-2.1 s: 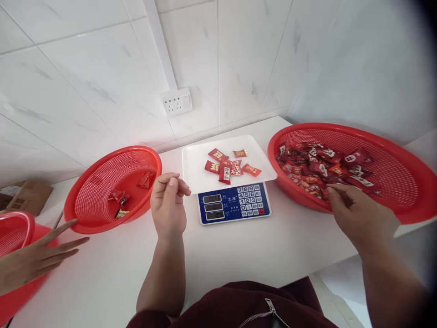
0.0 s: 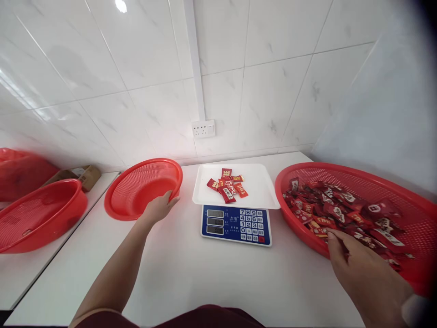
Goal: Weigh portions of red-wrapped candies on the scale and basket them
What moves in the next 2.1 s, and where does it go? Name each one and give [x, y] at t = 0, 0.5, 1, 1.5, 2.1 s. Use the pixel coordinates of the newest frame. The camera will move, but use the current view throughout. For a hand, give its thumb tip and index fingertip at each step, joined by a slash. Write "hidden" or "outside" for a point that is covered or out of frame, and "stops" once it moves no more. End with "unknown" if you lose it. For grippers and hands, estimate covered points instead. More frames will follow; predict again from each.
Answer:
red perforated plastic basket: [144, 189] [155, 186] stops
dark red candy with white label: [227, 193] [227, 193] [218, 180] [181, 166] [181, 178]
red candy with gold lettering: [214, 184] [214, 184] [214, 184] [214, 184] [206, 176]
left hand: [178, 197]/[173, 195] [230, 198]/[229, 182] [223, 184]/[221, 176] [187, 167]/[185, 159] [204, 181]/[207, 174]

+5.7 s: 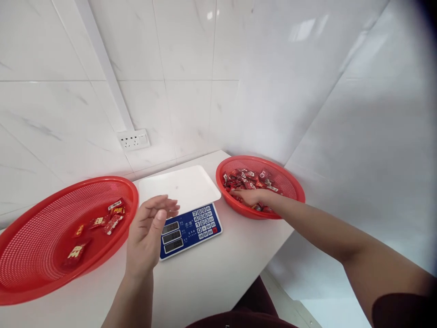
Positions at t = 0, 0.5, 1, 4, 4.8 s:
left hand: [161, 210]/[164, 198] [163, 208]/[166, 202] [162, 208]/[166, 203] [113, 205]/[118, 203] [101, 208]/[107, 203]
right hand: [241, 203]/[230, 192] [246, 193]/[237, 186] [248, 169]/[246, 166] unknown

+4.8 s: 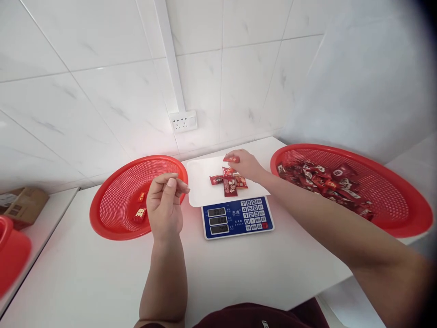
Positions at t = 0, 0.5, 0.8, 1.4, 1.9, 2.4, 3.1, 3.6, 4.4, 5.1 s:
dark red and silver candy: hidden hidden hidden hidden hidden hidden [341, 189] [346, 176] [242, 189] [242, 189]
small orange-red candy: [231, 159] [236, 160] [228, 178] [228, 178] [228, 178] [228, 178] [228, 178] [228, 178] hidden hidden
left hand: [172, 181]/[176, 177] [174, 180]/[177, 176] [176, 180]/[180, 176] [167, 178]/[176, 177] [165, 175]/[182, 175] [174, 175]/[185, 174] [175, 175]/[184, 176] [176, 176]/[183, 177] [176, 178]/[186, 179] [177, 174]/[188, 177]
right hand: [232, 164]/[225, 160] [233, 162]/[231, 160] [233, 169]/[232, 163] [280, 209]/[275, 210] [284, 218]/[281, 218] [324, 196]/[318, 190] [338, 195]/[326, 184] [334, 181]/[331, 167] [247, 182]/[248, 171] [256, 244]/[261, 254]

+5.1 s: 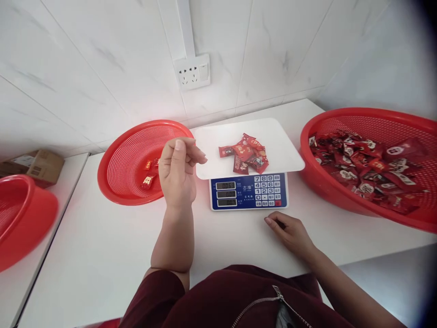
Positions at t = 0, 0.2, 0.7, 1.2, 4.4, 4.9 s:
red perforated plastic basket: [143, 162] [143, 162] [143, 162] [143, 162] hidden outside
red perforated plastic basket: [22, 219] [22, 219] [22, 219] [22, 219] [22, 219] [83, 240]
left hand: [178, 139]/[193, 144] [184, 139]/[198, 145] [228, 156]/[242, 146] [237, 150]/[245, 143] unknown

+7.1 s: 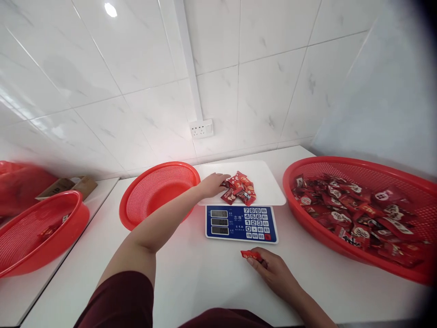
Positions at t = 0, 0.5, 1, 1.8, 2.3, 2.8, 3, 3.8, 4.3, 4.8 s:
dark red wrapped candy: [224, 182] [143, 196] stops
dark red wrapped candy: [229, 196] [229, 196] [225, 191] [172, 218] [172, 218] [172, 218] hidden hidden hidden hidden
dark red and silver candy: [247, 196] [247, 196] [247, 196] [238, 194] [144, 205] stops
bunch of polka-dot and gold candies: [241, 181] [241, 181] [241, 181] [241, 181] [241, 181] [239, 180] [221, 169] [157, 201] stops
small orange-red candy: [250, 254] [249, 255] [250, 256] [250, 256] [249, 257] [250, 256] [250, 256] [254, 247] [230, 190] [230, 190]
left hand: [227, 188]/[231, 177] [219, 192]/[217, 182] [221, 196]/[228, 187] [234, 198]/[243, 191] [243, 192]/[238, 177] [248, 184]/[243, 182] [226, 168]/[222, 170] [185, 206]/[180, 192] [211, 200]/[210, 189] [207, 199]/[207, 193]
right hand: [248, 256]/[246, 259] [247, 257]/[245, 259] [248, 258]/[245, 259] [250, 258]/[245, 259] [249, 259]/[245, 261] [250, 259]/[247, 261] [250, 260]/[247, 262] [250, 244]/[245, 238] [309, 187]/[310, 173] unknown

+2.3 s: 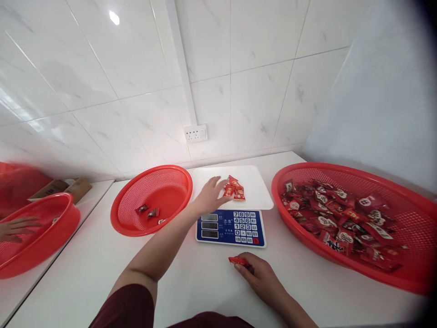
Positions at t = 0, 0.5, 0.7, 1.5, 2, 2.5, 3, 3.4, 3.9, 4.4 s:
bunch of polka-dot and gold candies: [234, 189] [230, 184] [212, 173] [149, 204] stops
small orange-red candy: [238, 261] [239, 260] [238, 260] [242, 250] [220, 194] stops
large red candy packet: hidden hidden hidden hidden hidden hidden hidden [332, 205] [225, 211] [223, 203]
left hand: [232, 196]/[228, 181] [238, 188]/[234, 186] [216, 172]/[213, 174] [174, 209]/[171, 195] [196, 204]/[197, 193] [194, 203]/[195, 197] [190, 202]/[192, 197] [203, 209]/[205, 202] [220, 218]/[219, 204] [209, 206]/[208, 192]
right hand: [235, 263]/[233, 264] [236, 262]/[234, 265] [236, 263]/[235, 265] [236, 247]/[233, 241] [293, 192]/[296, 178] unknown

